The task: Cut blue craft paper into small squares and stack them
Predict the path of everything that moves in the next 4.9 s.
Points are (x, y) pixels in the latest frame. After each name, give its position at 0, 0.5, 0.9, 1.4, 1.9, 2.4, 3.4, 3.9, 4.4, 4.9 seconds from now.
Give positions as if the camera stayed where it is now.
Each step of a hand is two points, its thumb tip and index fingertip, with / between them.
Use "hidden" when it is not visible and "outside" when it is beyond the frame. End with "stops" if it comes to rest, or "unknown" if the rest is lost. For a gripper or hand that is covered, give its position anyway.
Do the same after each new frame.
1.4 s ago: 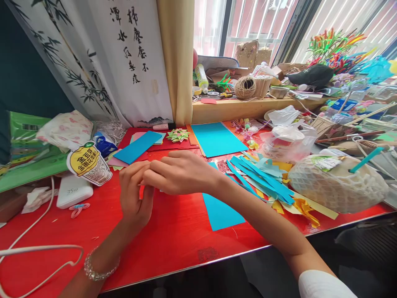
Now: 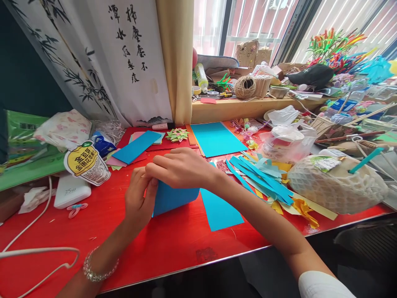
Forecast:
creased blue paper sheet: (174, 195) (176, 188) (178, 184) (182, 179) (190, 168) (202, 166) (155, 184) (159, 197) (161, 193) (173, 179)
left hand: (157, 179)/(163, 179) (160, 180)/(166, 177) (163, 180)/(168, 178) (164, 180)/(168, 182) (167, 182)/(171, 184) (170, 185)/(174, 188) unknown
right hand: (156, 167)/(154, 168) (161, 161)/(160, 162) (163, 157)/(164, 158) (166, 152)/(169, 149) (183, 130)/(187, 132) (210, 107)/(212, 113) (156, 166)/(157, 167) (149, 179)/(149, 176) (153, 172)/(151, 173) (161, 156)/(165, 156)

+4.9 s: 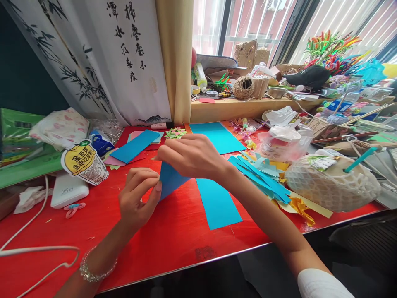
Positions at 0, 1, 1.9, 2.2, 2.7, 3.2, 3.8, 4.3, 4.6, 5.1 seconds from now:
creased blue paper sheet: (172, 178) (198, 158) (201, 137) (178, 167) (175, 170) (183, 192) (186, 201) (190, 208) (195, 208) (202, 203)
left hand: (160, 182)/(164, 186) (167, 188)/(171, 194) (170, 177)/(165, 158) (162, 171)/(163, 171) (161, 166)/(168, 169) (151, 164)/(156, 156) (157, 170)/(164, 161) (163, 174)/(170, 165) (165, 177)/(170, 170) (168, 181)/(166, 184)
right hand: (161, 154)/(164, 155) (207, 108)/(207, 112) (205, 104)/(208, 114) (174, 121)/(178, 128) (186, 168)/(185, 172) (190, 182)/(203, 181) (190, 171)/(189, 173) (190, 172)/(196, 177) (189, 173)/(199, 176) (191, 168)/(199, 175)

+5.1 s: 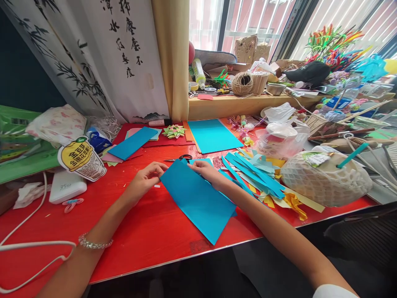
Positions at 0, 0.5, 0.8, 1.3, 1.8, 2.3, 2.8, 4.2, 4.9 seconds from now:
creased blue paper sheet: (197, 199) (199, 200) (193, 213) (193, 237) (194, 238) (164, 173) (199, 183) (193, 244) (193, 241)
left hand: (164, 177)/(161, 180) (161, 171)/(159, 184) (170, 186)/(173, 178) (174, 191)/(178, 191) (176, 193)/(179, 195) (136, 155)/(137, 152) (179, 217)/(189, 212) (181, 194)/(180, 194) (179, 189)/(180, 192)
right hand: (186, 164)/(195, 171) (191, 162)/(197, 166) (197, 163)/(201, 166) (178, 192)/(177, 183) (180, 188)/(181, 187) (208, 143)/(207, 142) (215, 140)/(203, 161) (187, 192)/(184, 192) (183, 191)/(180, 192)

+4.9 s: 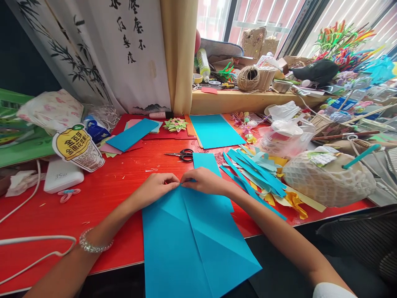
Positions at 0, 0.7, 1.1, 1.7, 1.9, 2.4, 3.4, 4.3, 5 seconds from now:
creased blue paper sheet: (194, 236) (193, 236) (194, 236) (195, 236) (195, 236) (197, 233) (191, 220) (188, 206) (188, 208)
left hand: (181, 184)/(181, 186) (180, 184)/(180, 187) (179, 184)/(181, 188) (180, 186)/(182, 188) (180, 186)/(182, 187) (181, 187)/(184, 189) (171, 179)/(172, 180) (174, 188)/(171, 167) (177, 188)/(170, 168)
right hand: (184, 185)/(181, 186) (184, 185)/(180, 187) (184, 186)/(180, 187) (184, 185)/(180, 187) (184, 185)/(179, 187) (183, 185)/(180, 186) (184, 174)/(182, 169) (181, 177)/(177, 166) unknown

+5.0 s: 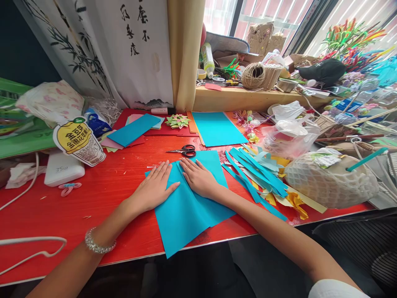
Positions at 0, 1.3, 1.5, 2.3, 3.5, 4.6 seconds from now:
creased blue paper sheet: (189, 205) (188, 202) (189, 201) (189, 201) (178, 198) (177, 197)

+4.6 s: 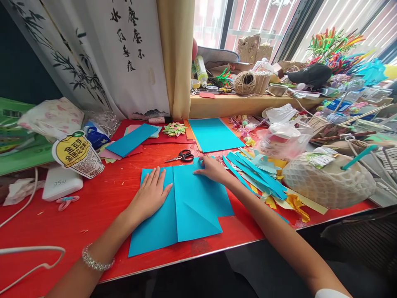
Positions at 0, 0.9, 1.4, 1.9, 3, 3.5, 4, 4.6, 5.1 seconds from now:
creased blue paper sheet: (176, 205) (179, 205) (185, 194) (172, 190) (185, 217) (176, 190) (173, 188) (166, 184) (171, 195)
flat blue paper rectangle: (222, 200) (222, 200) (222, 200) (222, 200) (152, 230) (150, 208) (145, 205) (164, 222) (166, 219)
right hand: (194, 173)/(198, 163) (195, 165)/(196, 162) (203, 149)/(201, 149) (203, 147)/(201, 147) (182, 174)/(188, 174) (225, 135)/(212, 133) (220, 196)/(217, 171) (184, 166)/(179, 163) (178, 173)/(176, 167)

